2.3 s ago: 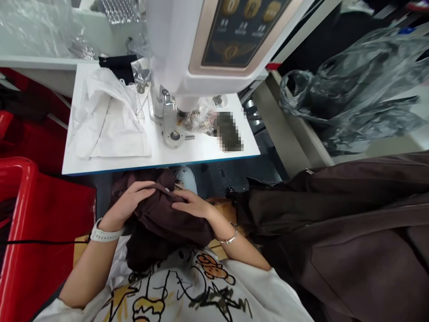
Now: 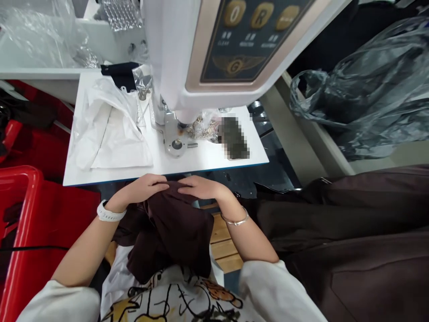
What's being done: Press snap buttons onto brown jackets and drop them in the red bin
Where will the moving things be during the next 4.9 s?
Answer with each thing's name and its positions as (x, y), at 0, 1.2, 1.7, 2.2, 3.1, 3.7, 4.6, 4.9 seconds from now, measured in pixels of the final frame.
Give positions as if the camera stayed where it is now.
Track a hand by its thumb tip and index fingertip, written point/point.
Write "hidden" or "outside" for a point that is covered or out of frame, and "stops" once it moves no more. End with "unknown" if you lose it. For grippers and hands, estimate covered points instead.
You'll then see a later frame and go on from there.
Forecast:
brown jacket: (171, 224) (170, 196) (169, 201) (162, 220) (156, 217) (155, 217) (161, 215) (160, 216)
left hand: (171, 184)/(164, 192) (177, 137)/(175, 139) (173, 135)/(171, 143) (187, 239)/(181, 237) (180, 225)/(181, 225) (179, 225)/(182, 224) (182, 218)/(184, 219) (180, 220)/(182, 220)
right hand: (178, 190)/(183, 195) (182, 141)/(178, 141) (182, 142)/(184, 147) (195, 154)/(198, 146) (177, 136)/(180, 131) (180, 144)/(178, 128) (192, 114)/(190, 109) (202, 116)/(199, 116)

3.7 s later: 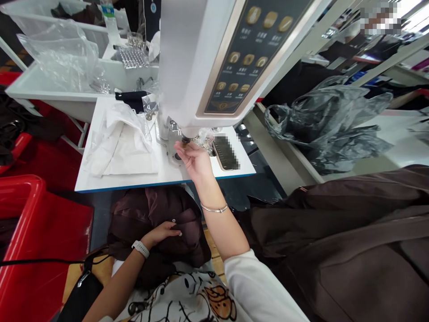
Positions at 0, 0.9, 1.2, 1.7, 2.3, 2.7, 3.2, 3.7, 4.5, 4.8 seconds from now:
brown jacket: (158, 225) (163, 224) (162, 225) (161, 225) (161, 225) (167, 226) (148, 230) (163, 244) (163, 246) (163, 249)
left hand: (181, 233)/(183, 233) (183, 226)/(185, 228) (182, 228)/(183, 230) (181, 228)/(183, 230) (174, 220)/(174, 216) (123, 218)/(119, 222) (184, 259)/(175, 272) (148, 232)/(144, 234) (130, 271)/(149, 242) (140, 260)/(149, 254)
right hand: (185, 155)/(184, 141) (192, 132)/(190, 129) (201, 134)/(198, 134) (180, 152)/(182, 153) (176, 219)/(179, 213) (209, 203)/(209, 208) (175, 236)/(168, 211) (192, 255)/(190, 256) (173, 274)/(179, 278) (174, 266)/(179, 270)

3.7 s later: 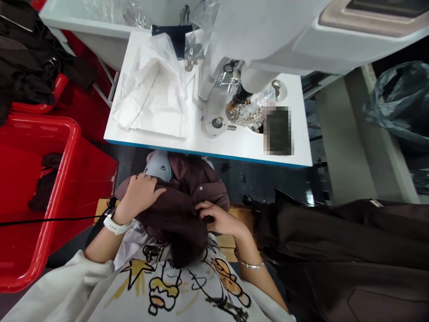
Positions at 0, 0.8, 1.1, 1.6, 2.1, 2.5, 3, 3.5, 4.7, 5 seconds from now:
brown jacket: (178, 206) (177, 208) (177, 210) (170, 212) (178, 209) (183, 202) (195, 188) (202, 175) (205, 166) (205, 170)
left hand: (166, 192)/(161, 193) (145, 217)/(164, 200) (154, 212)/(163, 210) (150, 162)/(150, 173) (180, 183)/(179, 183) (192, 175)/(176, 185) (204, 161)/(196, 169) (219, 131)/(205, 141) (221, 108)/(212, 116) (221, 107)/(212, 116)
right hand: (203, 223)/(201, 223) (183, 233)/(189, 238) (186, 227)/(191, 232) (168, 212)/(167, 203) (196, 199)/(201, 208) (196, 191)/(202, 198) (211, 166)/(216, 172) (223, 139)/(224, 146) (228, 114)/(224, 118) (227, 116)/(223, 120)

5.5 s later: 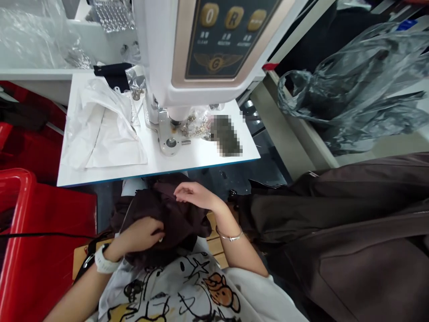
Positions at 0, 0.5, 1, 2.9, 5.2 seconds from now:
brown jacket: (163, 222) (159, 227) (173, 233) hidden hidden
left hand: (163, 234)/(161, 243) (140, 247)/(142, 250) (163, 217)/(157, 222) unknown
right hand: (178, 196)/(176, 197) (165, 205)/(165, 209) (211, 237)/(214, 242) unknown

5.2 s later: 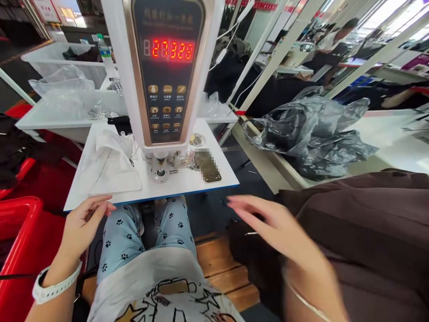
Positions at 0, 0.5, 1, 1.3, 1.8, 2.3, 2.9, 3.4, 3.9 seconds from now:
left hand: (106, 203)/(108, 197) (77, 230)/(79, 226) (116, 227)/(115, 226) (116, 226)/(116, 225) (113, 227)/(113, 226) stops

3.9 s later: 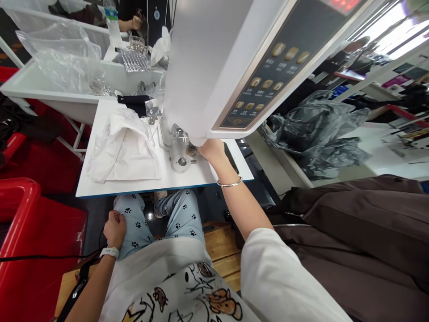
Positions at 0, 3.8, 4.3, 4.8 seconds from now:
right hand: (199, 142)/(198, 140) outside/(48, 247) unknown

